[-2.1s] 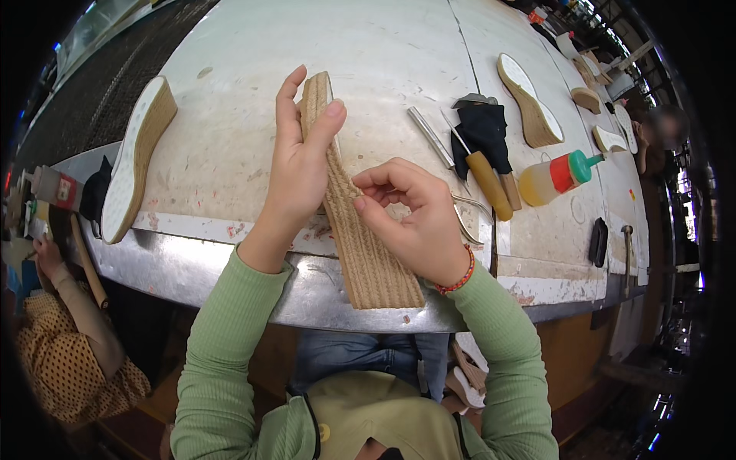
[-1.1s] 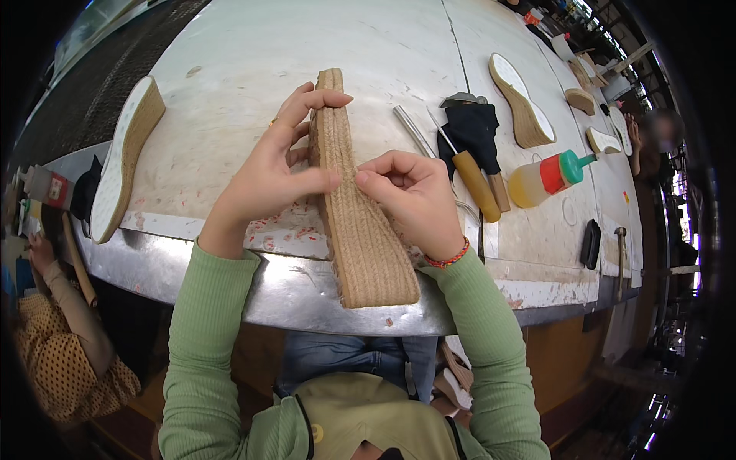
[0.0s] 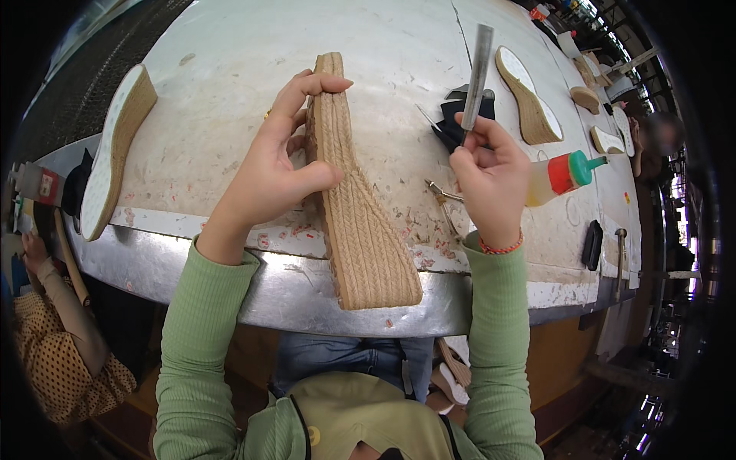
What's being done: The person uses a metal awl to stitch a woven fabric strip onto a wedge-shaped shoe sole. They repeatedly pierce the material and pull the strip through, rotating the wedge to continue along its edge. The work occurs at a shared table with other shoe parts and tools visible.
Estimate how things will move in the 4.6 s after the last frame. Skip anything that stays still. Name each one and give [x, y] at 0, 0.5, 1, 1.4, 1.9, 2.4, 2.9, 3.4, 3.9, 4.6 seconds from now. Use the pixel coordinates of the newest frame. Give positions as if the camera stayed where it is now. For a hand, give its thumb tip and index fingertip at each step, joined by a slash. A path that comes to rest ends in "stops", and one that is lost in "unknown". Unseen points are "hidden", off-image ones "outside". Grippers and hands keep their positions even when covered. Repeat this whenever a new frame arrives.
metal-handled awl: [475, 90] [473, 197] [446, 203] [453, 203] [446, 216] [447, 191] [443, 179] [450, 196] [450, 180] [449, 166]
right hand: [458, 149]/[456, 128] [404, 170]/[415, 166] [372, 186]/[387, 183] [377, 182]/[393, 183] [373, 186]/[389, 188] [375, 179]/[391, 178] [379, 177]/[396, 169] [376, 184]/[397, 187] [377, 175]/[393, 175] [374, 168]/[391, 160]

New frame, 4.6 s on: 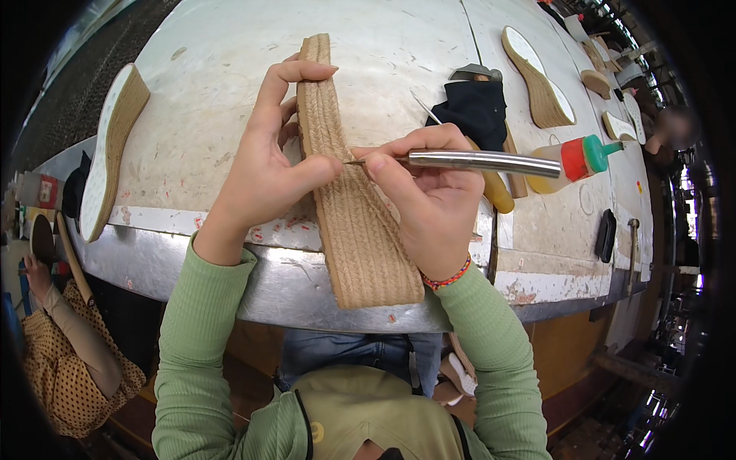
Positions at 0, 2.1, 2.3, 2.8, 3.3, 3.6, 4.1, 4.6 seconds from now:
metal-handled awl: [462, 160] [456, 183] [455, 180] [464, 172] [447, 183] [446, 171] [446, 161] [471, 155]
left hand: [329, 160]/[330, 76] [320, 145]/[335, 81] [321, 144]/[334, 78] [332, 134]/[340, 77] [316, 173]/[344, 74] [317, 179]/[345, 74] [316, 177]/[343, 75] [330, 179]/[340, 73]
right hand: [378, 158]/[396, 149] [366, 153]/[382, 150] [367, 151]/[385, 148] [377, 153]/[398, 145] [358, 182]/[377, 172] [358, 175]/[376, 163] [364, 168]/[380, 155] [393, 151]/[412, 147]

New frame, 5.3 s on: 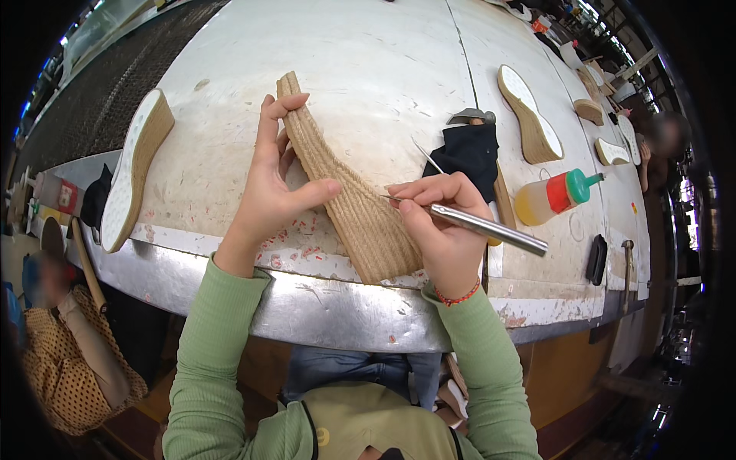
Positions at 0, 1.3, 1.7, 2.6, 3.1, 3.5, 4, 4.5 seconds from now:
metal-handled awl: [469, 222] [466, 229] [445, 229] [448, 229] [443, 241] [444, 239] [444, 235] [445, 242]
left hand: [335, 184]/[308, 99] [355, 205]/[359, 188] [350, 199]/[356, 185] [346, 195]/[355, 185] [345, 195]/[354, 184] [347, 194]/[355, 183] [346, 200]/[356, 184] [349, 192]/[358, 187]
right hand: [403, 203]/[416, 201] [399, 209]/[415, 205] [380, 209]/[394, 207] [381, 206]/[397, 206] [381, 212]/[394, 212] stops

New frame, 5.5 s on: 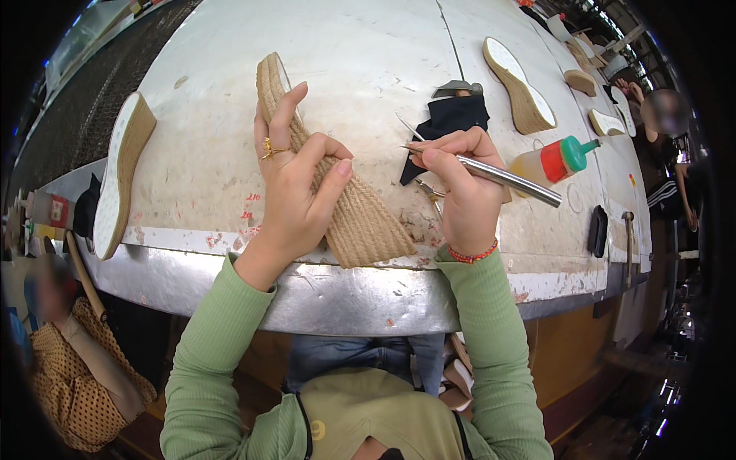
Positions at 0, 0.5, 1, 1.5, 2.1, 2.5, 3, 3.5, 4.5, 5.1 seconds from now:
jute-wrapped wedge sole: [325, 178] [325, 175] [325, 176] [328, 178] [328, 179] [320, 171] [303, 182] [289, 191] [332, 199] [350, 201]
metal-handled awl: [489, 171] [448, 232] [443, 244] [502, 191] [448, 181] [456, 179] [459, 177] [472, 184] [463, 190] [528, 150]
left hand: [342, 162]/[336, 161] [342, 184]/[357, 175] [351, 186]/[351, 186] [351, 184]/[355, 175] [278, 216]/[247, 171] [406, 284]/[416, 239] [343, 271]/[302, 258] [245, 263]/[227, 252] [301, 226]/[302, 193] [319, 230]/[315, 202]
right hand: [426, 151]/[440, 152] [379, 206]/[395, 206] [378, 208]/[393, 210] [442, 167]/[454, 169] [392, 172]/[398, 171] [406, 162]/[412, 163] [407, 163]/[413, 163] [418, 166]/[424, 165] [388, 189]/[418, 154] [477, 176]/[487, 155]

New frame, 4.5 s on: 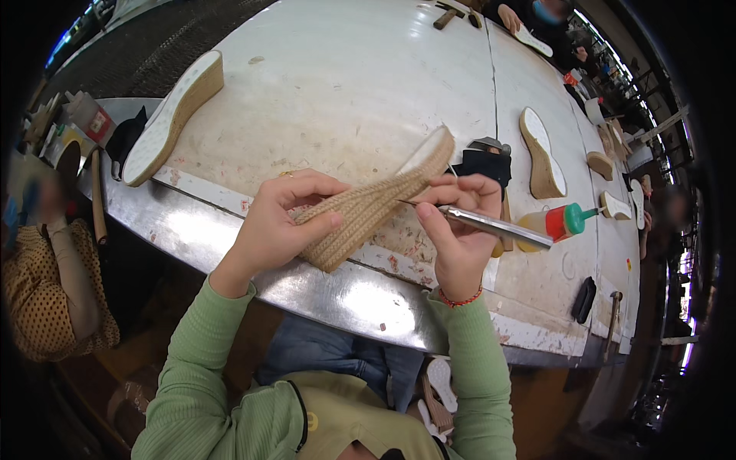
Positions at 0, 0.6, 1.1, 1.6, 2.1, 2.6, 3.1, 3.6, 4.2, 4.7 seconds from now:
jute-wrapped wedge sole: [370, 202] [385, 208] [379, 209] [380, 209] [378, 211] [381, 210] stops
metal-handled awl: [481, 222] [539, 206] [443, 194] [443, 203] [446, 189] [442, 193] [441, 193] [459, 190] [469, 191] [463, 193]
left hand: [339, 215]/[347, 189] [354, 223]/[356, 199] [343, 223]/[351, 200] [345, 221]/[354, 202] [342, 220]/[351, 200] [348, 221]/[353, 203] [345, 217]/[350, 205] [351, 211]/[357, 200] [359, 204]/[362, 192] [370, 206]/[379, 187]
right hand: [421, 205]/[452, 184] [492, 218]/[505, 203] [384, 210]/[412, 177] [380, 215]/[414, 193] [385, 207]/[422, 173] [380, 207]/[416, 178] [376, 206]/[416, 180] [398, 201]/[438, 173] [412, 197]/[446, 175] [406, 196]/[439, 180]

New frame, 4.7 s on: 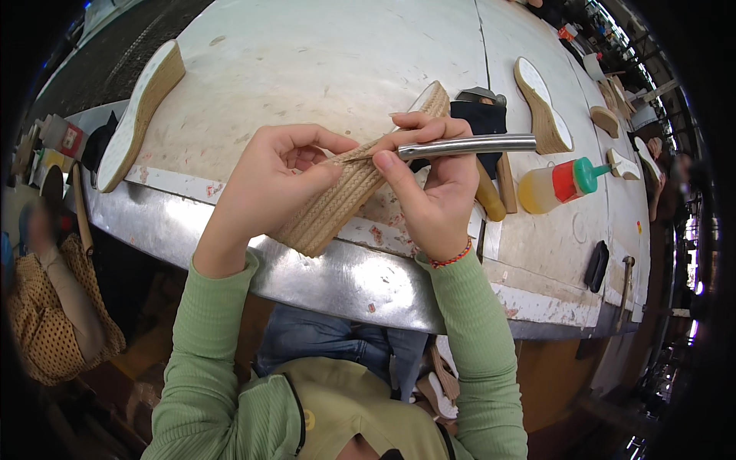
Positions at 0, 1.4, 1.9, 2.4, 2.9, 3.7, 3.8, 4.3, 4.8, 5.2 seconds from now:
metal-handled awl: [449, 147] [463, 141] [460, 140] [464, 135] [469, 134] [463, 127] [468, 130] [465, 139] stops
left hand: [341, 173]/[351, 150] [359, 173]/[359, 154] [355, 166]/[358, 161] [362, 173]/[359, 150] [364, 169]/[360, 160] [358, 165]/[360, 160] [359, 166]/[358, 154] [368, 170]/[364, 154] [364, 164]/[361, 143] [372, 168]/[374, 149]
right hand: [380, 157]/[418, 134] [395, 154]/[434, 127] [395, 154]/[432, 123] [401, 149]/[436, 122] [402, 149]/[440, 121] [396, 146]/[434, 119] [399, 143]/[437, 114] [394, 147]/[436, 120] [406, 146]/[445, 120] [404, 148]/[443, 123]

